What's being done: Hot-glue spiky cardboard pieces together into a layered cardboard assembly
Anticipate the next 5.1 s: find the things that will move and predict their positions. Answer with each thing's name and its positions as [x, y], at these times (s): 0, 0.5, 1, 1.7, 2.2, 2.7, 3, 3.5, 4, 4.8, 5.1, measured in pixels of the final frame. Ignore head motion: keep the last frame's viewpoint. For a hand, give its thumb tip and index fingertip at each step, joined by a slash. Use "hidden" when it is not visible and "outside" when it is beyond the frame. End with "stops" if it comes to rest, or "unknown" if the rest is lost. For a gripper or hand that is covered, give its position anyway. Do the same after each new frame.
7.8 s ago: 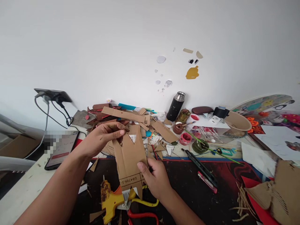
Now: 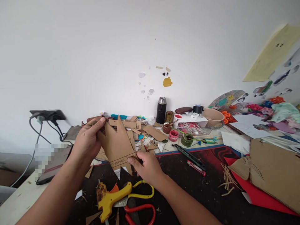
spiky brown cardboard cutout: [118, 146] [124, 139] [122, 140] [127, 137] [130, 133] [120, 127] [121, 128] [121, 130] [121, 130] [118, 128] [114, 125]
left hand: [106, 118]/[105, 120] [104, 117]/[109, 117] [110, 118]/[110, 123] [106, 117]/[108, 109] [131, 137]/[130, 128] [113, 130]/[121, 126] [111, 129]/[121, 125] [115, 131]/[126, 126] [117, 132]/[128, 128] [111, 129]/[121, 125] [106, 128]/[116, 123]
right hand: [127, 158]/[140, 166] [136, 150]/[143, 160] [133, 154]/[140, 162] [136, 145]/[141, 157] [136, 145]/[138, 155] [135, 145]/[137, 152] [143, 139]/[142, 146] [151, 133]/[144, 144] [146, 136]/[144, 147] [108, 208]/[115, 187] [104, 206]/[109, 191]

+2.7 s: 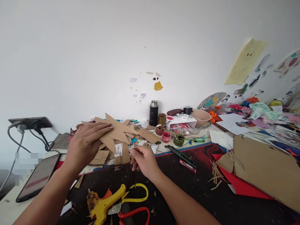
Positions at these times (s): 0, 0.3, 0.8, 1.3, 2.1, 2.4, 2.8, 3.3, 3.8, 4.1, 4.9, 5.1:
spiky brown cardboard cutout: [112, 131] [112, 132] [112, 134] [113, 134] [110, 133] [105, 130] [95, 126] [96, 127] [103, 129] stops
yellow hot glue gun: [101, 206] [101, 206] [101, 206] [101, 206] [98, 208] [96, 204] [119, 157] [125, 155] [141, 143] [142, 143] [147, 138] [147, 139]
left hand: [104, 135]/[113, 130] [102, 135]/[113, 130] [106, 136]/[118, 131] [108, 136]/[119, 132] [102, 134]/[112, 129] [96, 134]/[107, 127] [92, 130]/[98, 124] [95, 129]/[100, 125] [96, 134]/[104, 127] [97, 134]/[105, 128] [91, 134]/[102, 127] [91, 133]/[103, 127]
right hand: [128, 149]/[130, 155] [135, 141]/[135, 149] [143, 136]/[137, 147] [138, 139]/[137, 150] [101, 218]/[108, 195] [96, 215]/[101, 200] [124, 155]/[122, 163] [129, 153]/[128, 162] [140, 141]/[135, 153] [139, 140]/[134, 153] [142, 138]/[141, 153] [142, 138]/[141, 153]

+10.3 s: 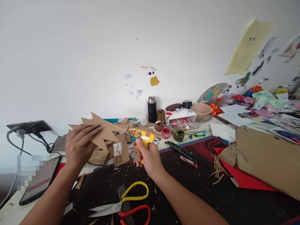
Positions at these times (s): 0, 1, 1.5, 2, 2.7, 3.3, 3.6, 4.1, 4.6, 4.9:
spiky brown cardboard cutout: [100, 129] [91, 127] [99, 130] [104, 132] [92, 126] [118, 140] [124, 143] [117, 152] stops
yellow hot glue gun: [144, 137] [114, 172] [113, 174] [114, 175] [114, 180] stops
left hand: [93, 136]/[103, 128] [83, 133]/[91, 125] [93, 135]/[102, 128] [97, 136]/[106, 129] [96, 129]/[96, 128] [116, 147]/[121, 140] [108, 141]/[109, 122] [109, 156]/[113, 145] [109, 152]/[113, 152] [108, 152]/[111, 154]
right hand: [135, 136]/[137, 150] [106, 183]/[119, 189] [109, 183]/[117, 185] [111, 180]/[119, 181] [120, 160]/[124, 166] [125, 151]/[128, 148] [127, 152]/[132, 156] [129, 155]/[127, 154] stops

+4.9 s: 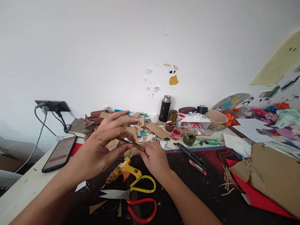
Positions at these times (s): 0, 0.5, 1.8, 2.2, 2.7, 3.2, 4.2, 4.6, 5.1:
spiky brown cardboard cutout: [132, 144] [132, 145] [137, 136] [127, 137] [127, 119] [124, 118] [128, 120] stops
left hand: [130, 141]/[133, 144] [131, 141]/[132, 144] [133, 137]/[135, 134] [124, 136]/[134, 136] [116, 124]/[129, 121] [117, 125]/[127, 122] [119, 126]/[131, 124] stops
right hand: [139, 149]/[136, 148] [138, 149]/[136, 149] [136, 146]/[136, 146] [142, 142]/[140, 139] [149, 134]/[145, 143] [155, 129]/[146, 143] [149, 135]/[147, 145] stops

